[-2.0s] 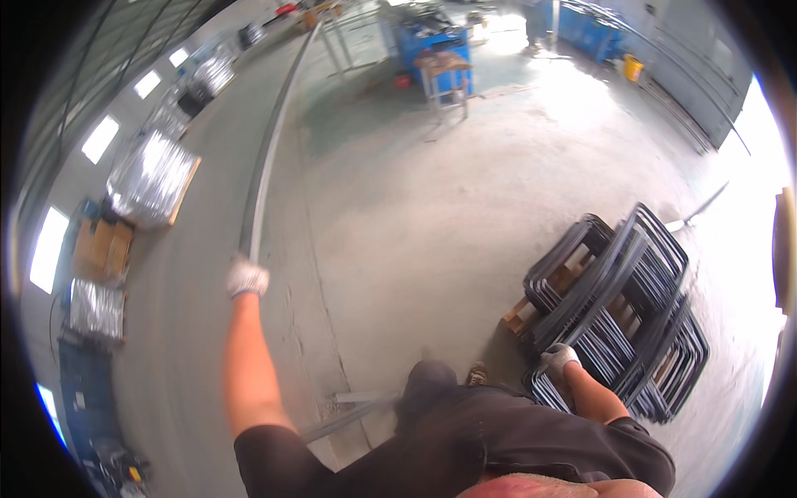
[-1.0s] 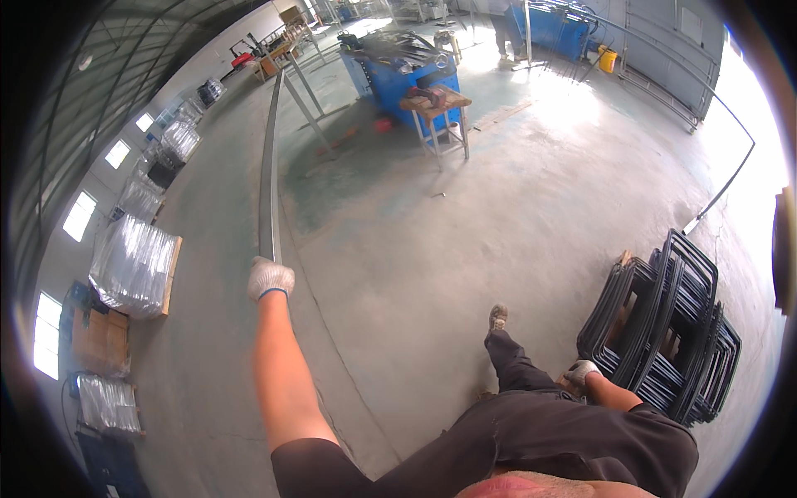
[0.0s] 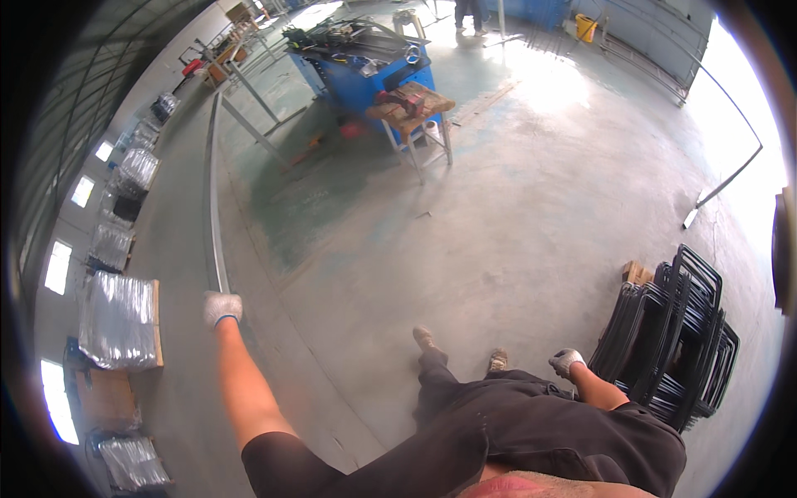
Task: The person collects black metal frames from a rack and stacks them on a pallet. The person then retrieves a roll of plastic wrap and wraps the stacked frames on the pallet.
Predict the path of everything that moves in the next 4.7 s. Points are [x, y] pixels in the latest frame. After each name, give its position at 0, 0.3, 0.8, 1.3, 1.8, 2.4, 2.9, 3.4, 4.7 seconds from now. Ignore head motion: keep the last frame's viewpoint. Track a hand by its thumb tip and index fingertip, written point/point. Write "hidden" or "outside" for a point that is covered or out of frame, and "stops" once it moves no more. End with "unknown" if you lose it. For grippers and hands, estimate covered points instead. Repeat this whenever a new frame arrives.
gray metal rack: [218, 268] [207, 211] outside outside outside outside outside [185, 190] [185, 190]
left hand: [228, 302]/[215, 299] [217, 249]/[212, 253] [225, 211]/[217, 213] [356, 144]/[350, 140] [486, 142]/[483, 135] [497, 145]/[496, 139] [332, 137]/[329, 134] [409, 269]/[410, 269] [501, 144]/[499, 147]
right hand: [549, 361]/[553, 360] [543, 361]/[544, 362] [502, 377]/[508, 380] [553, 455]/[557, 458] outside outside outside outside [595, 240]/[600, 245]

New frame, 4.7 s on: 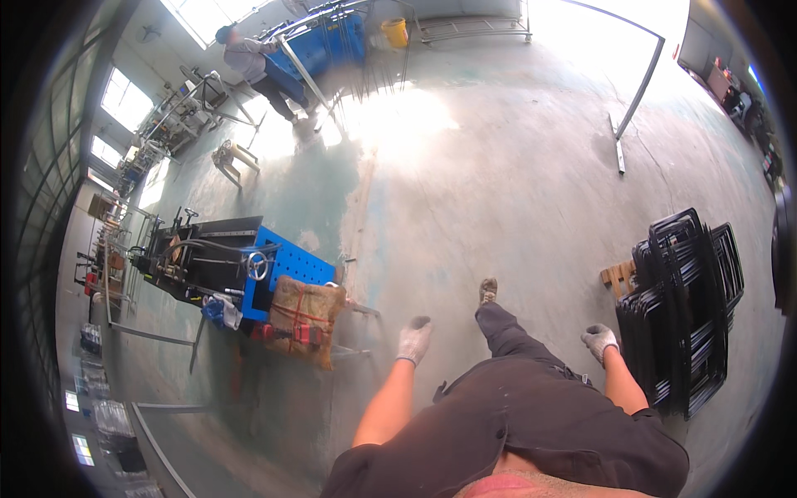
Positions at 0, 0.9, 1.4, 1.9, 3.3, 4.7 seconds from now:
left hand: [431, 325]/[429, 321] [355, 257]/[357, 262] [336, 194]/[337, 196] [328, 132]/[330, 135] [358, 38]/[360, 42] [346, 27]/[349, 28]
right hand: [584, 338]/[588, 332] [473, 168]/[482, 169] [459, 160]/[467, 165] [392, 67]/[400, 68] [351, 26]/[352, 27] [350, 28]/[351, 27]

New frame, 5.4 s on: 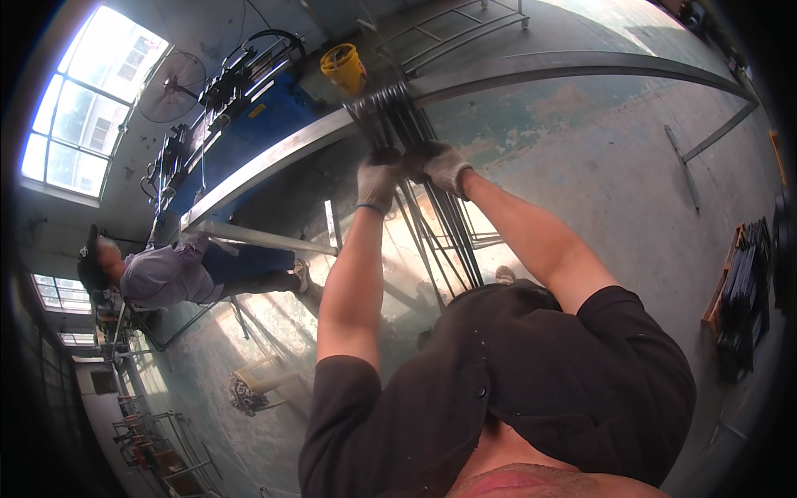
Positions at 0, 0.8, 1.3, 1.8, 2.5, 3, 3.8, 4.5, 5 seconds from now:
large bundle of black metal frames: [417, 168] [415, 174] [421, 164] [429, 156] [427, 178] [425, 178] [421, 188] [404, 192] [393, 209]
single black metal frame: hidden hidden hidden [175, 205] [175, 205] [175, 205] [272, 213] [355, 214] hidden
left hand: [403, 164]/[399, 153] [441, 247]/[440, 233] [439, 264]/[442, 250] [435, 288]/[441, 275] [400, 312]/[400, 296] [336, 287]/[331, 275] [269, 230]/[269, 223] [388, 264]/[395, 265] [430, 211]/[446, 196]
right hand: [409, 158]/[405, 160] [468, 215]/[428, 199] [433, 163]/[405, 173] [435, 176]/[389, 190] [402, 237]/[381, 220] [393, 230]/[380, 218] [390, 240]/[383, 224] [390, 252]/[387, 232] [436, 303]/[437, 297]

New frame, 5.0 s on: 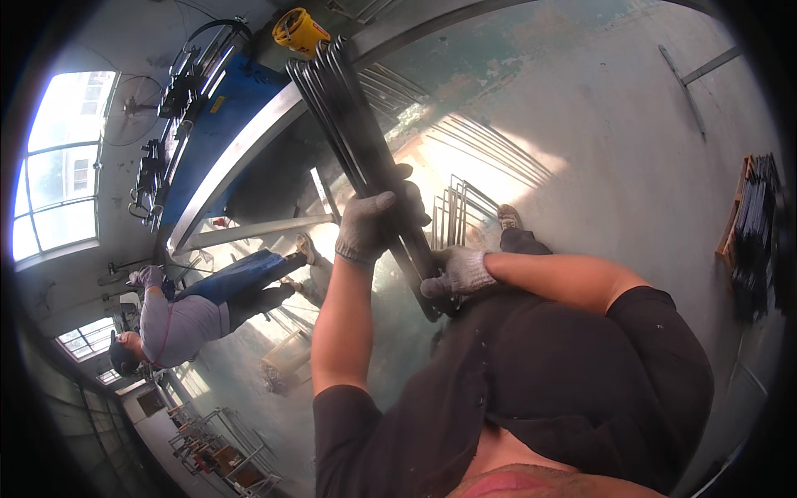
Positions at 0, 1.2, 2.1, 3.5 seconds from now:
large bundle of black metal frames: [371, 174] [345, 446] [666, 364] hidden
left hand: [388, 198]/[408, 169] [474, 428]/[472, 414] [690, 345]/[682, 346] unknown
right hand: [422, 282]/[426, 270] [443, 189]/[451, 195] [725, 269]/[724, 277] unknown

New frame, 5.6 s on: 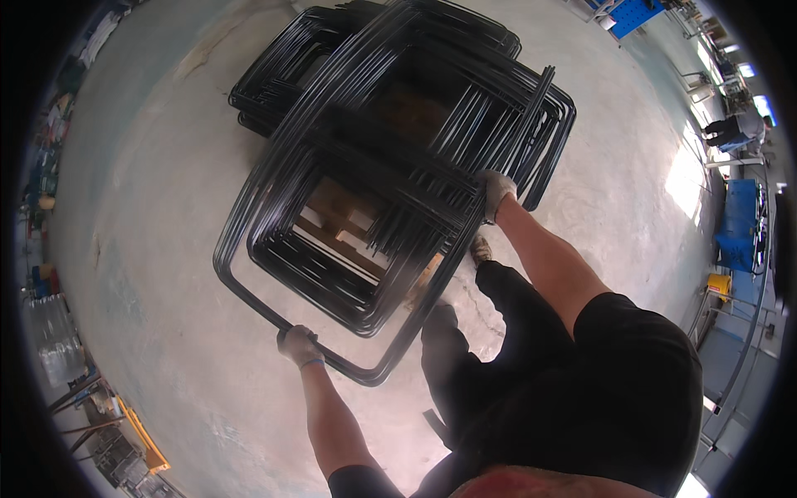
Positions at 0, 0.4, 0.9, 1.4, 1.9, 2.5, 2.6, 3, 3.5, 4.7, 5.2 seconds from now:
large bundle of black metal frames: [374, 199] [397, 195] [391, 187] [410, 160] [501, 99] [501, 99] [501, 99] hidden hidden hidden hidden
left hand: [302, 331]/[295, 328] [306, 306]/[299, 302] [316, 309]/[295, 316] [408, 317]/[403, 303] [435, 297]/[431, 294] [540, 197]/[534, 196] [551, 193]/[545, 192] [593, 124]/[592, 121] [607, 126]/[602, 125] [639, 75]/[637, 76] [657, 65]/[653, 66]
right hand: [484, 175]/[480, 178] [464, 192]/[472, 192] [457, 206]/[476, 213] [586, 308]/[595, 308] [634, 269]/[631, 263] [635, 319]/[629, 327] [633, 320]/[625, 329] [659, 288]/[653, 294] [681, 236]/[676, 242] [694, 163]/[691, 168] [709, 135]/[706, 142]

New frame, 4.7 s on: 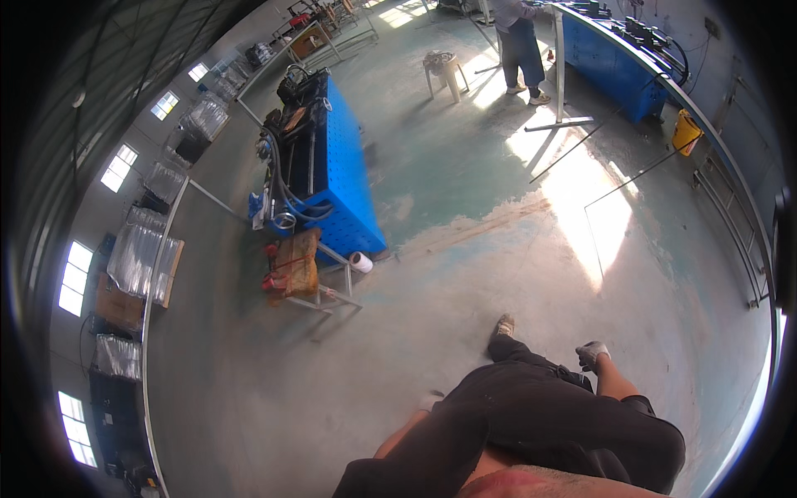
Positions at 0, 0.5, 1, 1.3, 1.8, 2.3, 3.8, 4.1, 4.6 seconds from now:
pair of black metal frames: [585, 139] [585, 139] [585, 139] [585, 139] [638, 119] [612, 79] [605, 81] stops
left hand: [438, 399]/[439, 392] [422, 333]/[424, 333] [454, 247]/[452, 247] [454, 204]/[456, 204] [465, 185]/[465, 186] [493, 150]/[493, 151] [488, 145]/[490, 147] stops
right hand: [578, 351]/[580, 353] [545, 261]/[552, 262] [578, 221]/[584, 228] [608, 166]/[617, 177] [648, 97]/[654, 105] [597, 73]/[596, 79] [582, 92]/[572, 98] stops

